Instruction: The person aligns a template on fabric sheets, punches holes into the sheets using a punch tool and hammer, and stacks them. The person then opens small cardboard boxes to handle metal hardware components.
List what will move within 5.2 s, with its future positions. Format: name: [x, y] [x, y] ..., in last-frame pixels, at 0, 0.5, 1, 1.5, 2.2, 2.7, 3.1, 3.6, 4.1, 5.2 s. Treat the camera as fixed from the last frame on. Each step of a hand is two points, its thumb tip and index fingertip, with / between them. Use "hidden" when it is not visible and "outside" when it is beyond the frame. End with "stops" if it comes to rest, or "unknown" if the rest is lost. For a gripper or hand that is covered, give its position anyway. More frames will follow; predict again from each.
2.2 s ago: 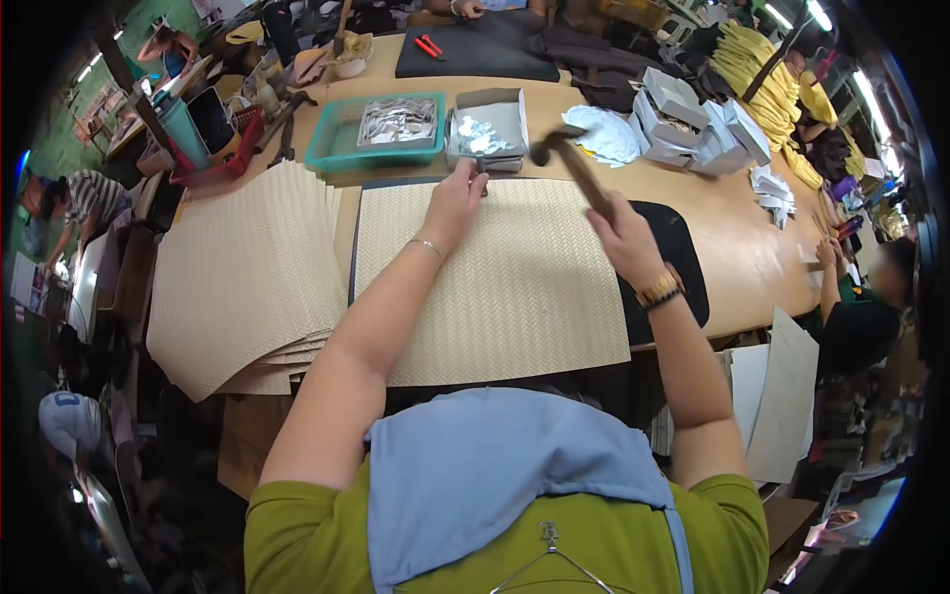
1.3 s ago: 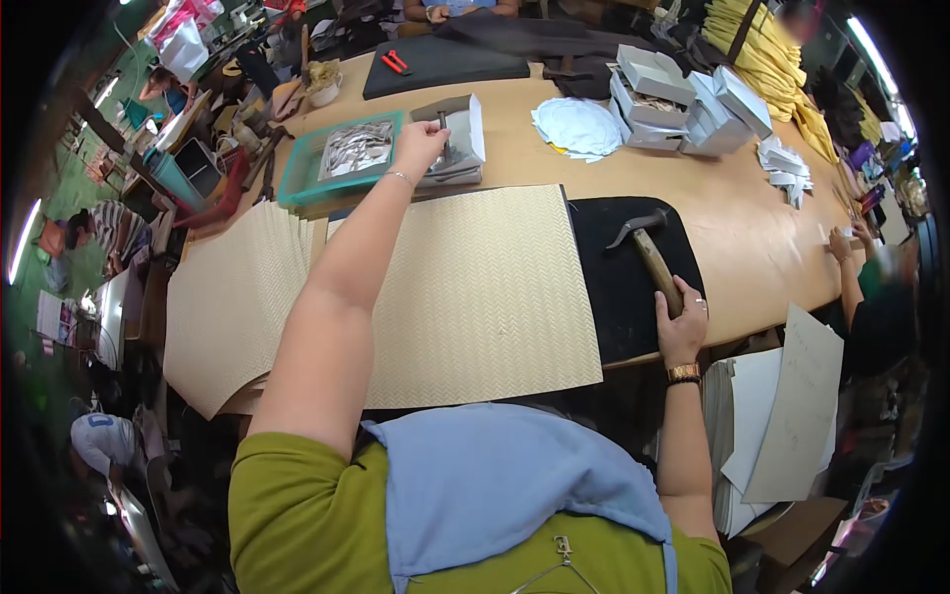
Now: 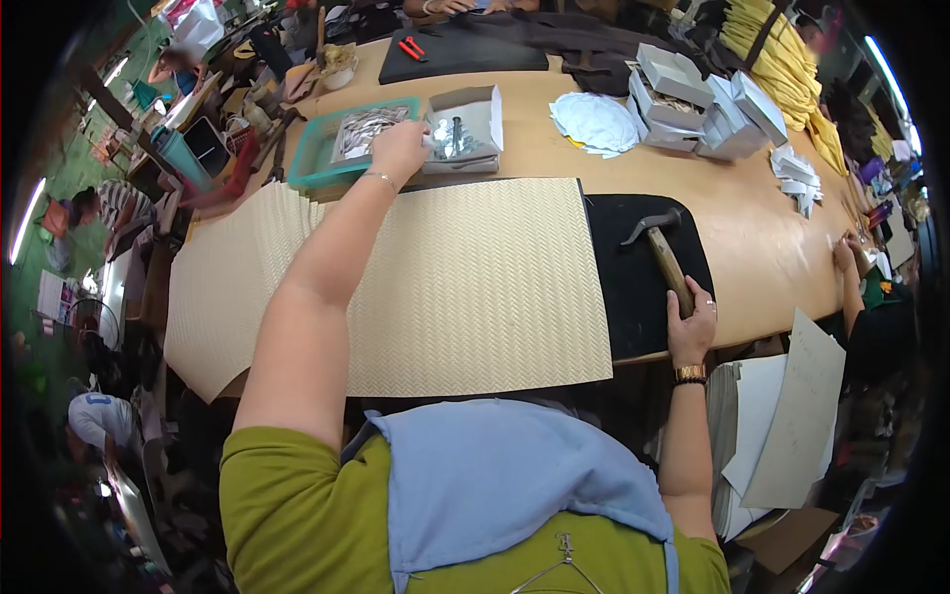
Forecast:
stack of cream woven sheets: [235, 285] [235, 285] [235, 304] [225, 305] [226, 299] [220, 293] [210, 318] [248, 297] [704, 180] [732, 254]
left hand: [431, 145]/[425, 133] [195, 282]/[185, 278] [178, 389]/[197, 363] [160, 378]/[176, 355] [167, 355]/[183, 339] [177, 349]/[191, 335] [153, 361]/[169, 340] [124, 321]/[152, 287] [697, 144]/[677, 121] [733, 277]/[726, 274]
right hand: [675, 294]/[691, 279] [674, 277]/[691, 259] [266, 243]/[300, 234] [243, 272]/[262, 282] [237, 297]/[259, 294] [230, 297]/[244, 296] [251, 300]/[260, 303] [315, 277]/[305, 242] [816, 248]/[797, 236] [811, 241]/[815, 230]

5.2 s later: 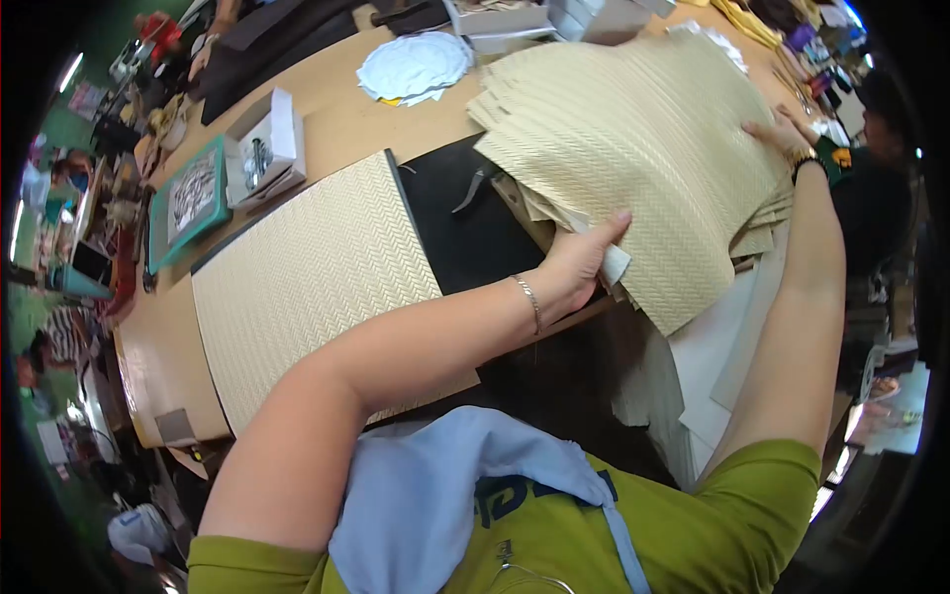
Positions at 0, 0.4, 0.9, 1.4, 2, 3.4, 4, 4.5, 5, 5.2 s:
wooden-handled hammer: [506, 196] [506, 196] [506, 196] [467, 188] [473, 211] stops
stack of cream woven sheets: [638, 163] [633, 154] [625, 137] stops
nested open boxes of tan pieces: [502, 21] [502, 21] [502, 21] [502, 21] [502, 21] outside outside [394, 44] [393, 53] [393, 53]
creased white box lid: hidden hidden hidden hidden hidden hidden outside outside [481, 9] outside
left hand: [625, 209]/[621, 202] [607, 175]/[565, 205] [272, 370]/[248, 330] [243, 362]/[213, 332] [190, 290]/[162, 268] [326, 249]/[317, 216] [328, 251]/[320, 220] stops
right hand: [744, 125]/[747, 110] [606, 182]/[610, 114] [497, 199]/[511, 154] [461, 198]/[471, 166] [378, 300]/[394, 238] [456, 21]/outside [450, 34]/[459, 20] [376, 98]/[381, 88] [479, 33]/[494, 22] outside

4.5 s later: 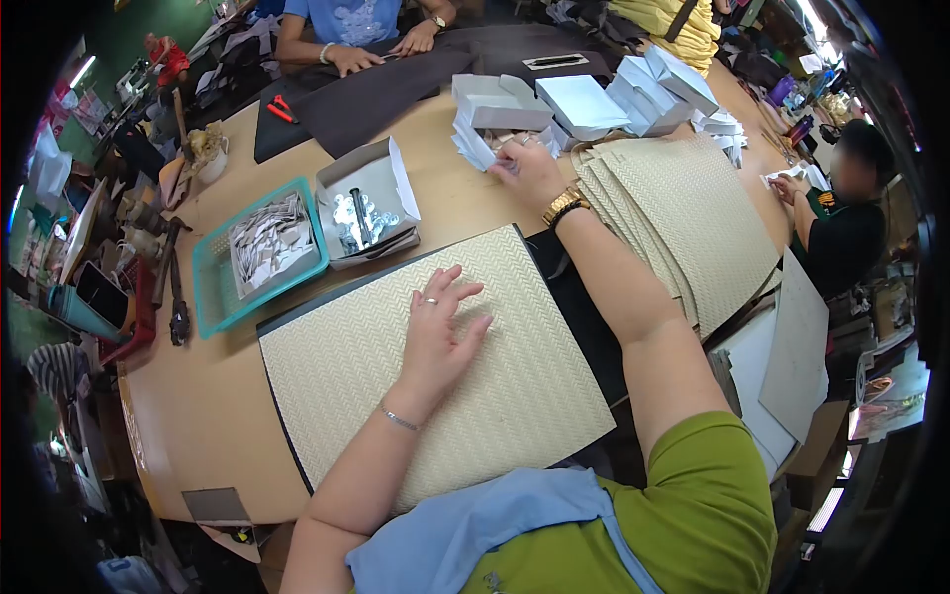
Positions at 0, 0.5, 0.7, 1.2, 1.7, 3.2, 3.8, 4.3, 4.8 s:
creased white box lid: [582, 104] [578, 100] [580, 63] [423, 248] [457, 263] [579, 105] stops
white cardboard box lid: [683, 79] [683, 79] [683, 79] [683, 79] [683, 79] [683, 79] [678, 74] [694, 72] [457, 360]
grey cardboard box base: hidden hidden hidden hidden hidden hidden [677, 90] [687, 89] [468, 421]
left hand: [487, 323]/[477, 291] [487, 323]/[478, 293] [486, 322]/[478, 292] [424, 297]/[411, 268] [461, 306]/[440, 280] [465, 296]/[449, 260] [473, 302]/[453, 264] [478, 313]/[465, 267] [380, 409]/[367, 354]
right hand: [496, 171]/[503, 163] [580, 123]/[591, 115] [600, 83]/[608, 84] [495, 325]/[491, 321] [585, 132]/[592, 129] [649, 84]/[659, 91] [694, 88]/[702, 103] [716, 92]/[713, 89] [527, 350]/[512, 319]

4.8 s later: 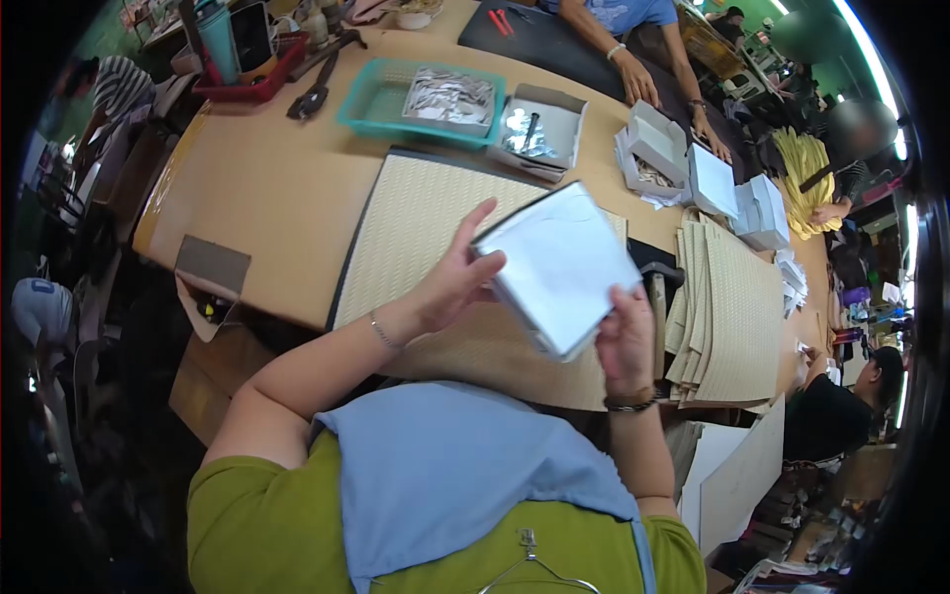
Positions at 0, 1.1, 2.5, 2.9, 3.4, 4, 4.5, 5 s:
white cardboard box lid: [558, 267] [455, 277] [457, 256] [461, 260] [538, 206] [524, 230] [518, 242] [523, 219]
grey cardboard box base: [537, 315] [438, 312] [470, 323] [469, 313] [480, 295] stops
clear bag of metal snaps: hidden hidden [473, 313] [462, 308] [466, 289] [466, 289] [467, 295] [480, 298]
left hand: [502, 251]/[499, 217] [419, 315]/[426, 249] [435, 308]/[429, 238] [436, 257]/[434, 205] [488, 239]/[462, 169] [434, 257]/[423, 254] [440, 253]/[427, 252] [460, 263]/[455, 256]
right hand: [615, 289]/[613, 267] [453, 343]/[468, 252] [463, 287]/[470, 289] [433, 208]/[444, 194] [556, 207]/[585, 172] [563, 254]/[562, 228] [562, 263]/[563, 242] [562, 253]/[571, 231]

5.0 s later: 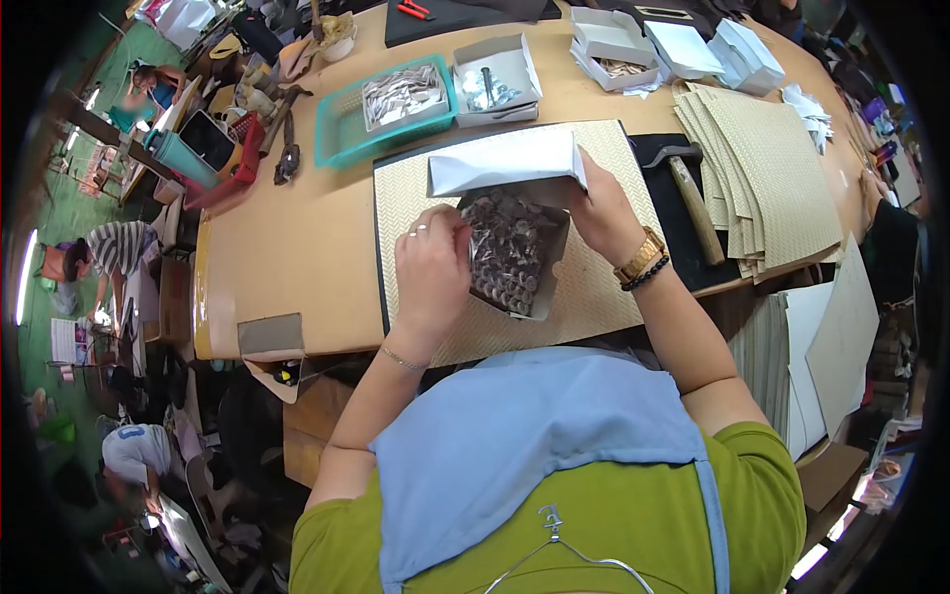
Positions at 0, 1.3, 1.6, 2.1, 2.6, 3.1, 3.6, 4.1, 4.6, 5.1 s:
white cardboard box lid: [506, 163] [598, 158] [596, 168] stops
clear bag of metal snaps: [503, 252] [475, 244] [433, 226] [322, 131] [342, 129] stops
clear bag of shiny metal washers: hidden hidden [487, 263] [487, 263] [487, 263] [466, 267] [477, 268] [493, 52] [500, 83] [500, 83]
left hand: [465, 229]/[458, 225] [443, 230]/[424, 190] [387, 210]/[370, 178] [293, 135]/[271, 132] [340, 134]/[314, 120] [433, 175]/[434, 167] [419, 191]/[437, 181] stops
right hand: [556, 176]/[555, 152] [627, 158]/[635, 147] [614, 166]/[645, 131] [533, 237]/[532, 201] [529, 239]/[523, 209] [496, 282]/[477, 266] [477, 275]/[474, 264] [496, 43]/[508, 33] [550, 73]/[551, 73] [550, 90]/[574, 87]

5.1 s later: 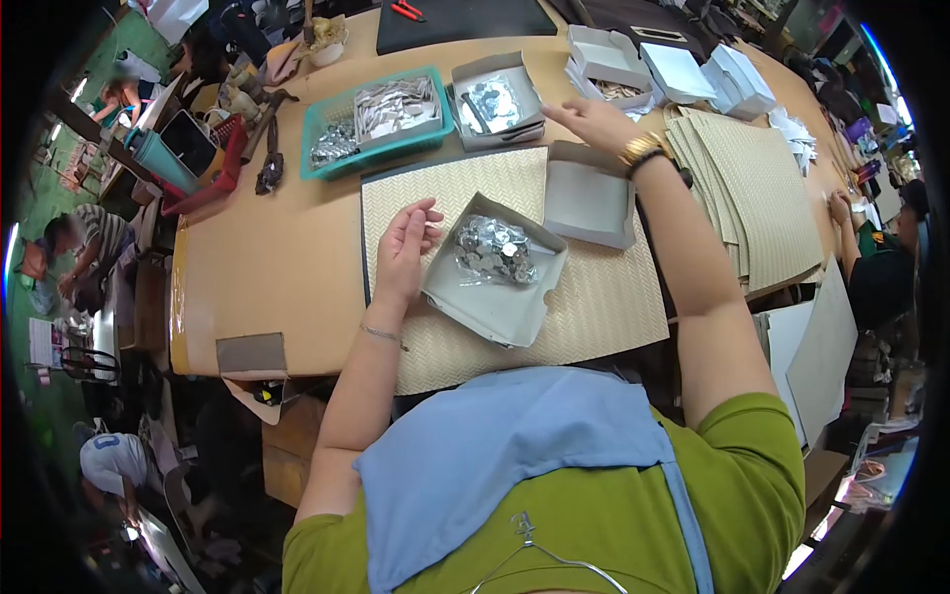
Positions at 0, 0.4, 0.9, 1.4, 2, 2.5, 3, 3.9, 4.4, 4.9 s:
white cardboard box lid: [589, 195] [603, 181] [519, 278] [421, 255] [416, 226] [416, 226] [416, 226] [416, 226] [397, 216] [534, 287]
grey cardboard box base: [494, 270] [494, 270] [494, 270] [494, 270] [494, 270] [494, 270] [494, 270] [494, 270] [538, 247] [547, 217]
clear bag of round metal fasteners: [493, 249] [493, 249] [493, 249] [524, 244] [569, 163] [626, 117] [565, 88] hidden hidden hidden
open cardboard box of metal washers: [496, 99] [496, 99] [496, 99] [496, 99] [496, 99] [497, 89] [493, 72] [494, 98] stops
left hand: [418, 213]/[434, 202] [456, 234]/[449, 208] [471, 241]/[458, 219] [364, 233]/[375, 224] [492, 140]/[478, 116] [507, 112]/[502, 111] [498, 87]/[494, 83] [480, 134]/[463, 112] [352, 236]/[354, 235] [481, 236]/[474, 228]
right hand: [549, 112]/[571, 109] [640, 153]/[642, 151] [554, 220]/[553, 206] [527, 253]/[534, 220] [570, 194]/[578, 184] [622, 134]/[627, 136] [555, 93]/[576, 93] [571, 184]/[575, 182] [571, 219]/[580, 213] [590, 197]/[594, 170]

